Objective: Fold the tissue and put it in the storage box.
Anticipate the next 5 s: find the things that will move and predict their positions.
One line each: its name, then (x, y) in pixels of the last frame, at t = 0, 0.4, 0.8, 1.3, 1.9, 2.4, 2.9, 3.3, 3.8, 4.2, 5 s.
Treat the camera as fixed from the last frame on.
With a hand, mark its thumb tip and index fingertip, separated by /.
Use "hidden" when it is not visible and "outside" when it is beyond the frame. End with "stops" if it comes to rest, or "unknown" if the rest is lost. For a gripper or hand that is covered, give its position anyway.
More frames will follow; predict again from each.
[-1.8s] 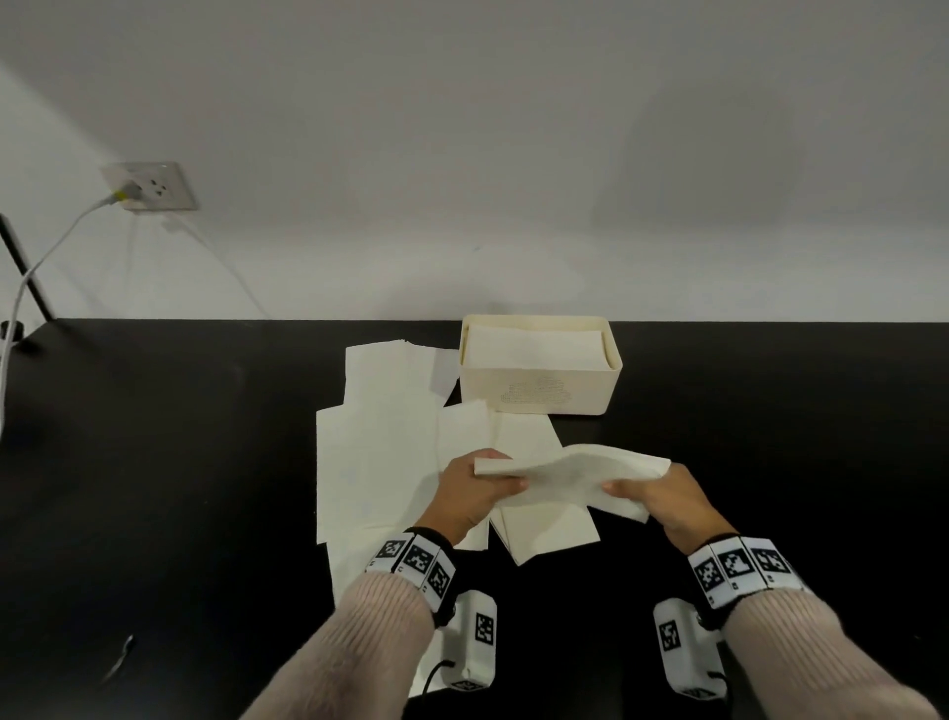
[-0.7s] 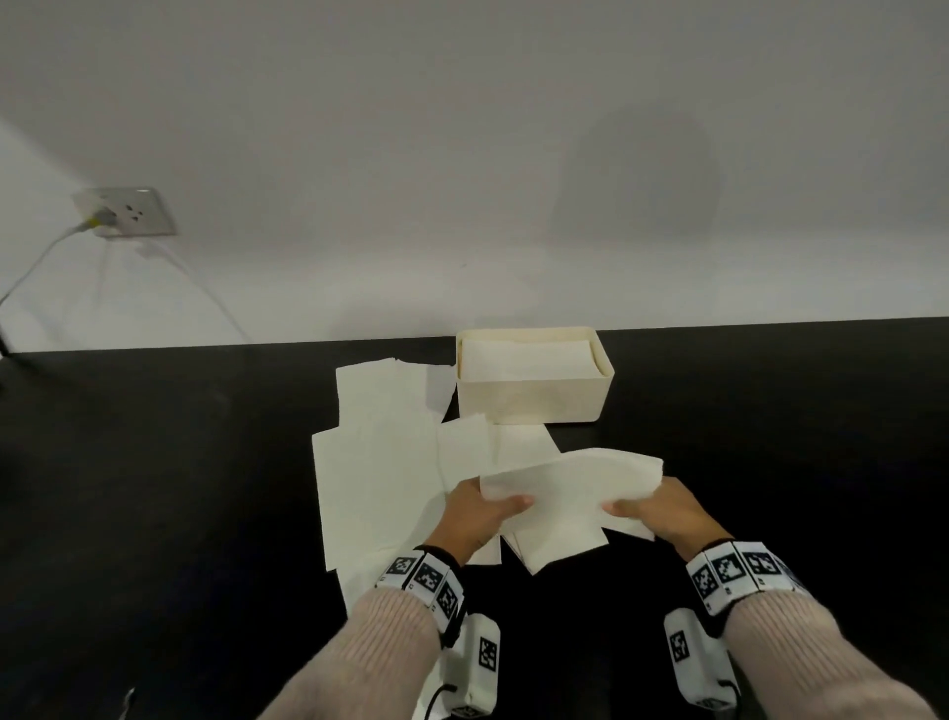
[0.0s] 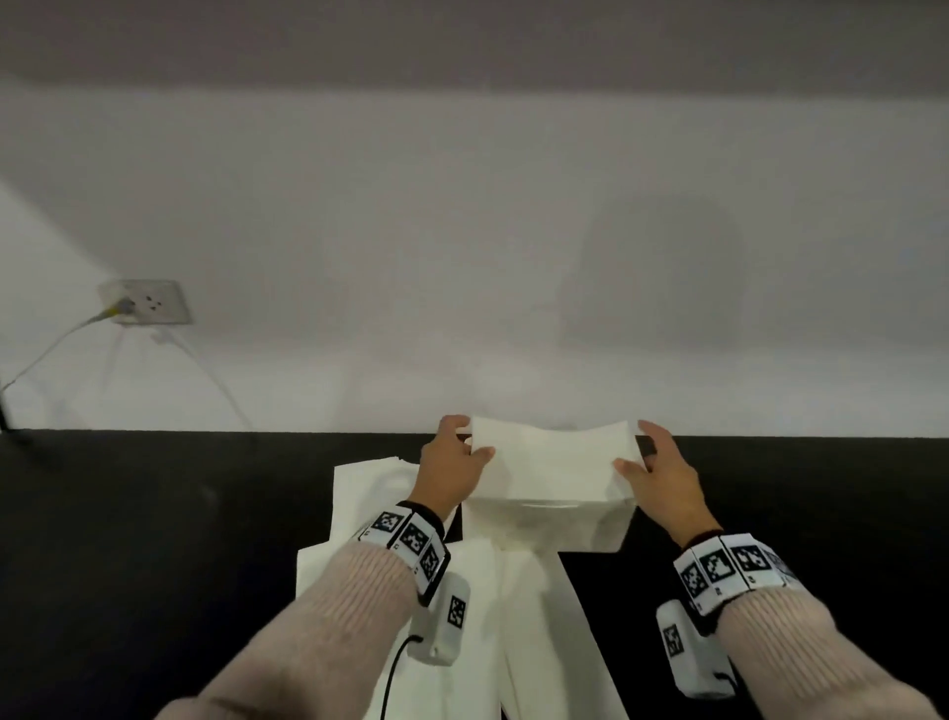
white tissue stack: (552, 462) (539, 467) (544, 480) stops
white tissue stack: (317, 567) (317, 567) (317, 567) (317, 567) (317, 567) (378, 621) (388, 615) (378, 647) (391, 663) (384, 650) (379, 631)
left hand: (488, 441)/(470, 420) (483, 445)/(479, 437) (485, 462)/(478, 467) (472, 468)/(476, 469) (349, 569)/(323, 558) (361, 633)/(311, 626) (360, 628)/(352, 631) (372, 635)/(345, 634) (368, 647)/(361, 616) (360, 633)/(354, 581) (360, 603)/(362, 574)
right hand: (618, 460)/(634, 425) (599, 455)/(591, 441) (602, 467)/(593, 467) (603, 469)/(591, 457) (500, 588)/(498, 574) (422, 645)/(453, 610) (431, 651)/(432, 644) outside/(397, 710) (411, 658)/(414, 639) (408, 616)/(427, 649) outside/(379, 689)

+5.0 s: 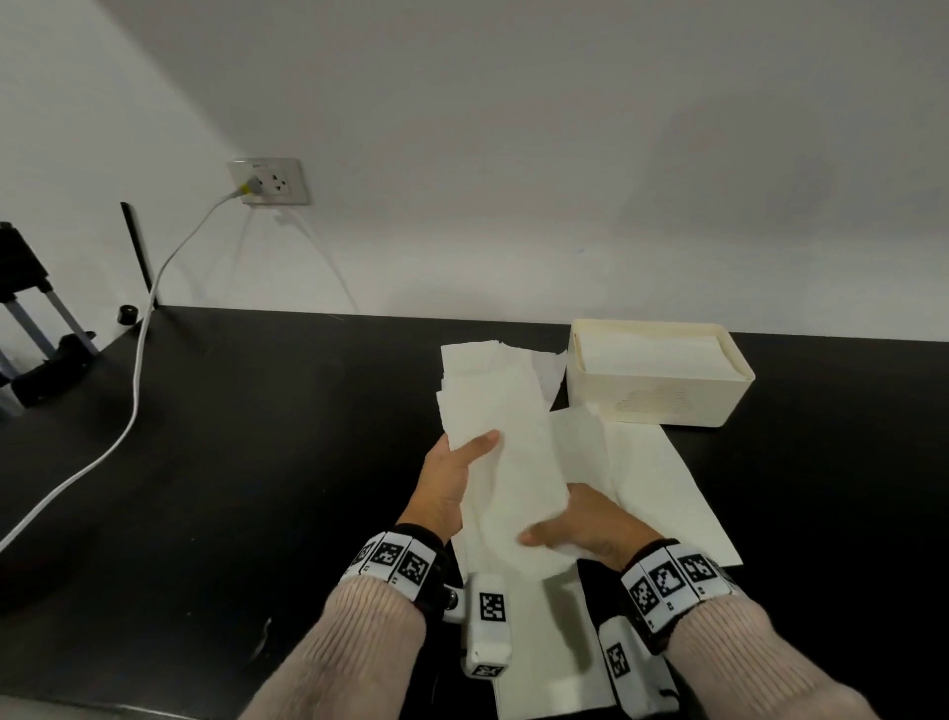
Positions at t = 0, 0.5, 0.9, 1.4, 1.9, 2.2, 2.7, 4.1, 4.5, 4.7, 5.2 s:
white tissue stack: (507, 468) (583, 472) (583, 469) (597, 490) (604, 480) (608, 464) (614, 464) (630, 479) (642, 465) (640, 478) (646, 448)
left hand: (500, 437)/(495, 419) (527, 475)/(517, 451) (558, 475)/(544, 454) (556, 475)/(535, 431) (558, 472)/(551, 448) (563, 472)/(560, 452) (561, 461)/(553, 446) (578, 477)/(567, 447) (594, 466)/(581, 446) (593, 477)/(584, 456) (595, 443)/(582, 429)
right hand: (513, 545)/(514, 507) (647, 480)/(654, 456) (623, 500)/(625, 464) (649, 513)/(650, 464) (653, 501)/(651, 476) (645, 492)/(646, 469) (652, 485)/(656, 465) (685, 495)/(689, 468) (683, 487)/(688, 461) (686, 506)/(689, 481) (699, 474)/(700, 450)

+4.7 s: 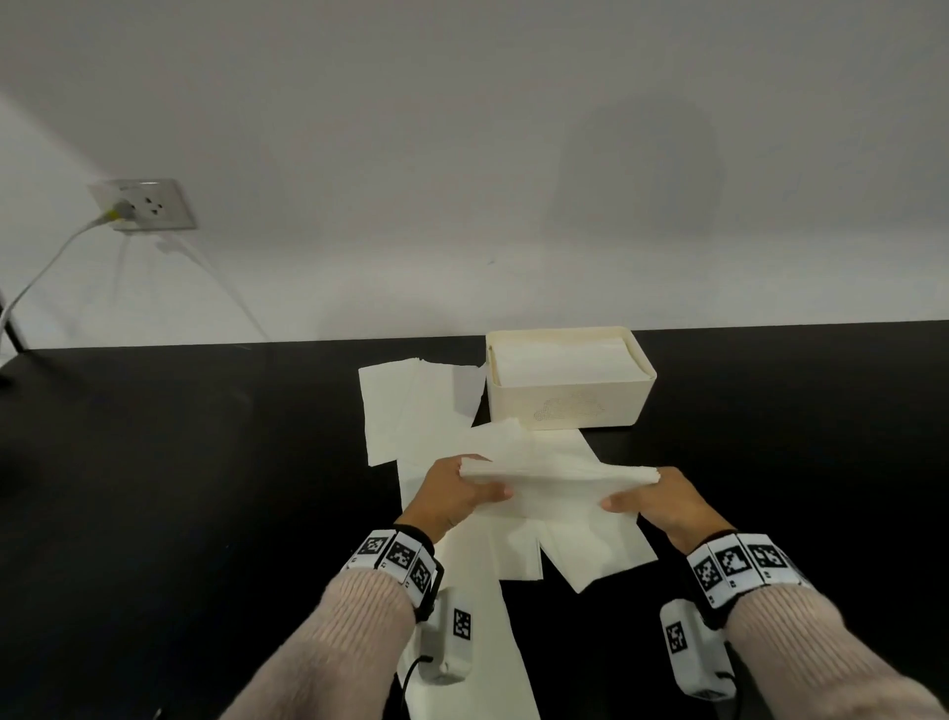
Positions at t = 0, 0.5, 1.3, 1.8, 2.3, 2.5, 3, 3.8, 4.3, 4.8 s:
white tissue stack: (556, 488) (560, 457) (564, 353) stops
white tissue stack: (479, 624) (479, 624) (479, 624) (479, 624) (479, 624) (479, 624) (479, 624) (464, 636) (443, 593) (506, 486)
left hand: (511, 493)/(500, 473) (511, 458)/(499, 444) (509, 337)/(500, 324) (501, 357)/(503, 364) (477, 371)/(465, 353) (453, 454)/(434, 440) (413, 556)/(348, 526) (455, 558)/(431, 540) (463, 502)/(452, 493) (445, 468)/(433, 446)
right hand: (602, 510)/(603, 485) (611, 476)/(612, 452) (630, 337)/(618, 320) (627, 356)/(614, 364) (592, 375)/(583, 367) (531, 461)/(527, 444) (476, 565)/(497, 532) (456, 566)/(467, 556) (448, 568)/(465, 563) (560, 498)/(568, 481)

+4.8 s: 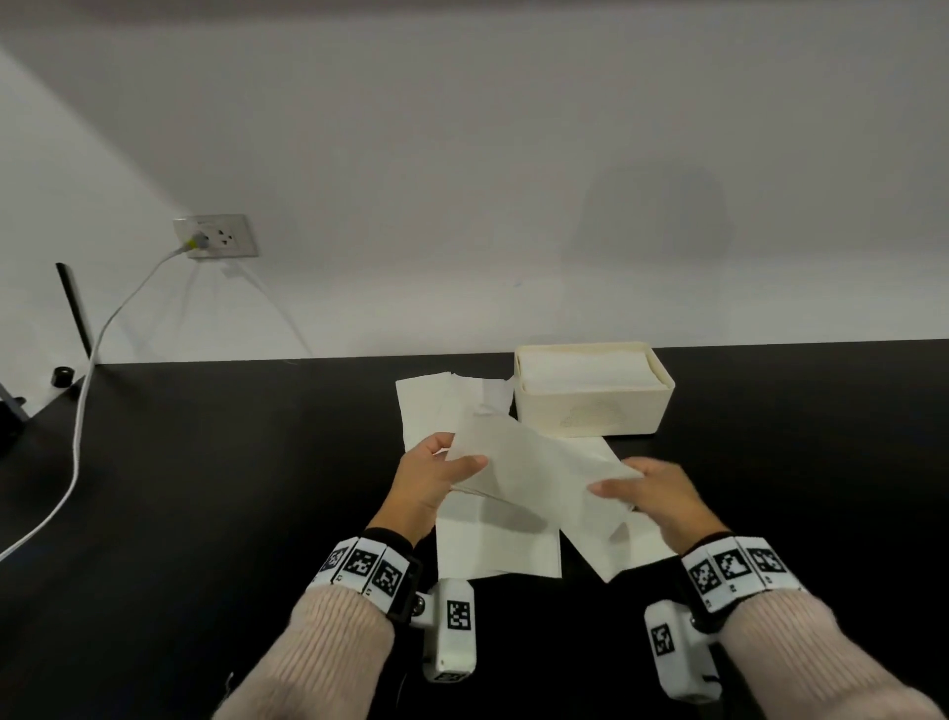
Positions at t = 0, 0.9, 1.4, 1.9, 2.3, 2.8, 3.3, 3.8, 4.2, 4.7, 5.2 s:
white tissue stack: (541, 475) (561, 482) (566, 479) (577, 466) (595, 355) (590, 364) (589, 373) (583, 368) (594, 367) stops
white tissue stack: (497, 531) (497, 531) (497, 531) (497, 531) (497, 531) (497, 531) (497, 531) (497, 531) (497, 531) (497, 531) (528, 521)
left hand: (485, 460)/(474, 441) (523, 480)/(515, 455) (529, 481)/(520, 463) (535, 463)/(521, 450) (543, 343)/(529, 339) (532, 348)/(527, 338) (529, 357)/(530, 369) (531, 363)/(537, 348) (462, 410)/(453, 407) (486, 494)/(439, 495) (544, 525)/(530, 513)
right hand: (588, 491)/(596, 476) (603, 494)/(606, 473) (608, 491)/(610, 472) (623, 473)/(619, 454) (649, 351)/(658, 336) (645, 348)/(642, 333) (642, 356)/(634, 358) (631, 351)/(624, 342) (557, 459)/(565, 426) (524, 498)/(538, 483) (533, 490)/(545, 491)

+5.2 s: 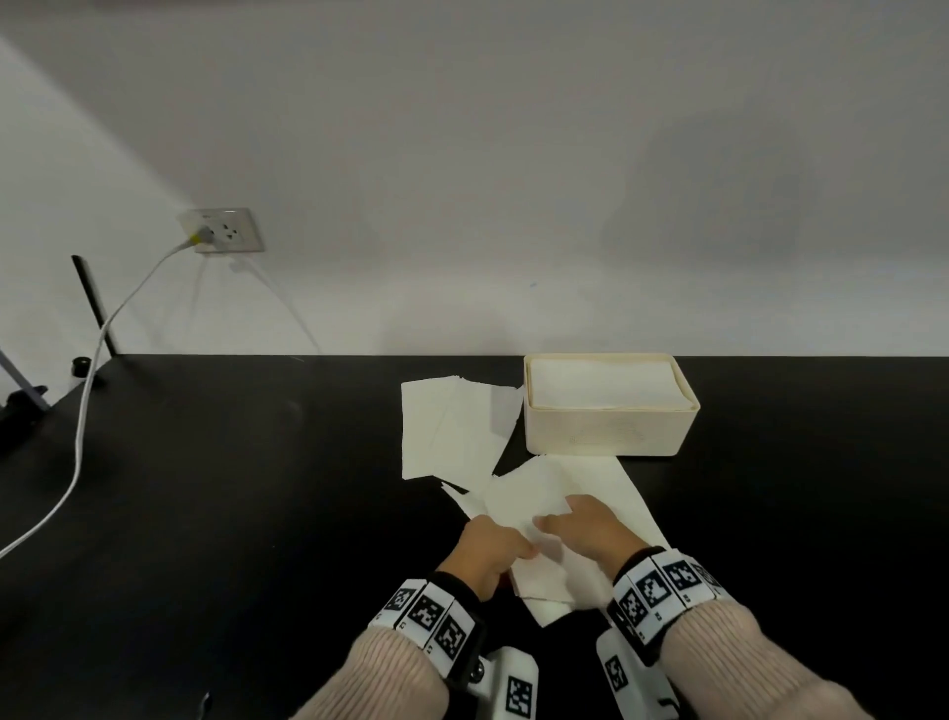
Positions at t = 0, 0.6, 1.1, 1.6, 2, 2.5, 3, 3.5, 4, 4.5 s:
white tissue stack: (531, 542) (576, 516) (581, 498) (613, 511) (621, 497) (623, 491) (625, 491) (616, 463) (592, 418) (606, 489)
left hand: (541, 559)/(529, 540) (571, 464)/(575, 464) (558, 456)/(549, 441) (552, 513)/(551, 492) (584, 498)/(577, 481) (582, 493)/(576, 477) (590, 487)/(576, 466) (567, 479)/(561, 465) (613, 419)/(602, 400) (567, 496)/(552, 467)
right hand: (532, 517)/(548, 516) (577, 459)/(566, 458) (623, 562)/(621, 541) (680, 512)/(685, 493) (662, 510)/(672, 490) (663, 508)/(672, 488) (667, 509)/(674, 485) (672, 470)/(677, 464) (641, 482)/(645, 470) (672, 488)/(675, 476)

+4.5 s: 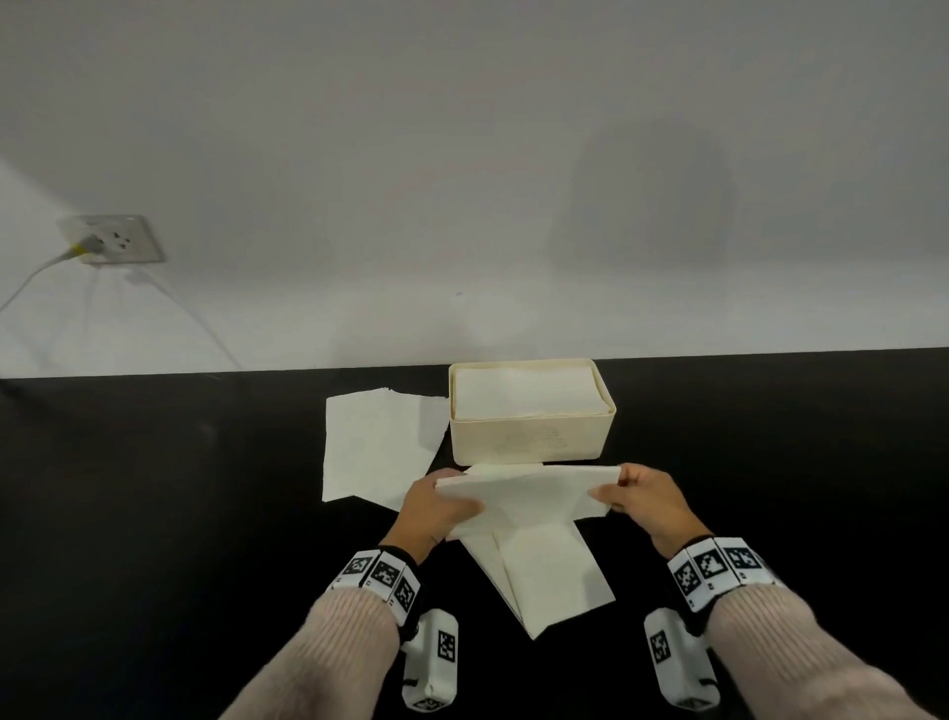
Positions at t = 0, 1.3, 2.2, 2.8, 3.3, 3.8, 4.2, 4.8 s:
white tissue stack: (529, 497) (535, 487) (530, 380) (527, 390) stops
white tissue stack: (540, 564) (540, 564) (540, 564) (540, 564) (540, 564) (489, 573) (506, 593) (510, 502)
left hand: (487, 508)/(474, 480) (493, 479)/(481, 459) (480, 372)/(466, 339) (464, 386)/(463, 361) (488, 522)/(445, 516) (497, 544)/(464, 534) (528, 523)/(524, 499) (483, 480)/(477, 462)
right hand: (588, 493)/(592, 480) (582, 493)/(585, 473) (590, 366)/(585, 338) (594, 383)/(591, 362) (546, 520)/(567, 503) (509, 571)/(510, 553) (545, 478)/(532, 497) (579, 512)/(584, 490)

